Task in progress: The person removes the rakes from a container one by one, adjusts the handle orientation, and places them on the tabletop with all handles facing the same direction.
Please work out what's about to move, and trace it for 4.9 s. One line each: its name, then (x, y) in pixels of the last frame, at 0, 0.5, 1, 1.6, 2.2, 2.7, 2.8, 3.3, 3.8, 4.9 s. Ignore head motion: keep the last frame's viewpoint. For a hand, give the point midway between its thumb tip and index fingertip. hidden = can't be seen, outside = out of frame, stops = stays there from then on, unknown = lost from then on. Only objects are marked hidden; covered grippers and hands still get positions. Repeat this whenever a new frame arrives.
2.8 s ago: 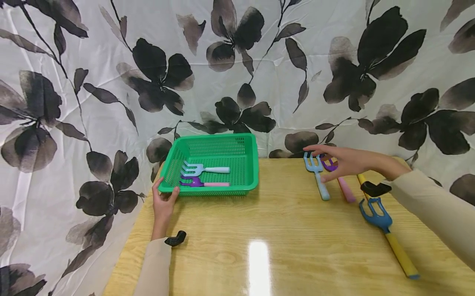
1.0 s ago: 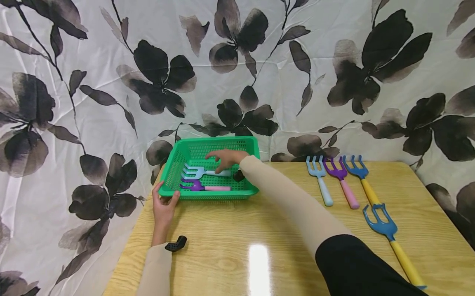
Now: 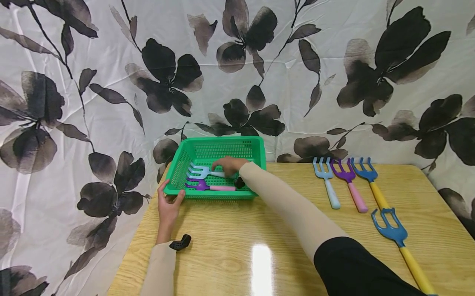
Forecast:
light blue toy rake: (211, 173) (211, 174) (211, 174) (217, 167) (221, 159) (242, 156) (250, 157) (285, 161) (328, 179) (377, 245)
right hand: (224, 174) (224, 175) (223, 175) (227, 169) (234, 163) (256, 161) (262, 162) (299, 169) (341, 187) (385, 254)

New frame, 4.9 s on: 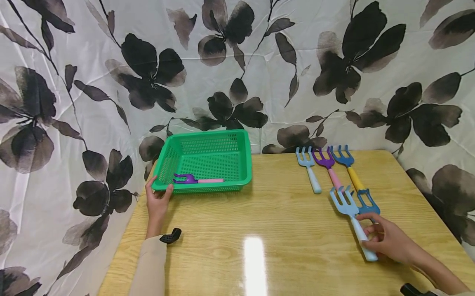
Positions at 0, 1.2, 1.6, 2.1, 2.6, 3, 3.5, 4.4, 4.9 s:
right hand: (362, 230) (360, 232) (359, 228) (356, 206) (329, 173) (298, 151) (257, 140) (211, 154) (207, 170)

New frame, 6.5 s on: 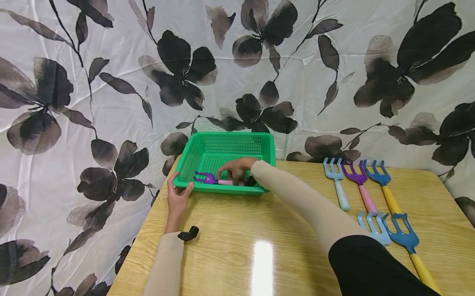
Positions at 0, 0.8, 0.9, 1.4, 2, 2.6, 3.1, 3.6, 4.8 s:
purple toy rake with pink handle: (219, 182) (227, 164) (230, 162) (252, 151) (299, 155) (341, 184) (358, 215) (360, 238) (357, 244)
right hand: (231, 183) (242, 168) (245, 166) (267, 157) (313, 165) (354, 197) (370, 230) (370, 252) (368, 243)

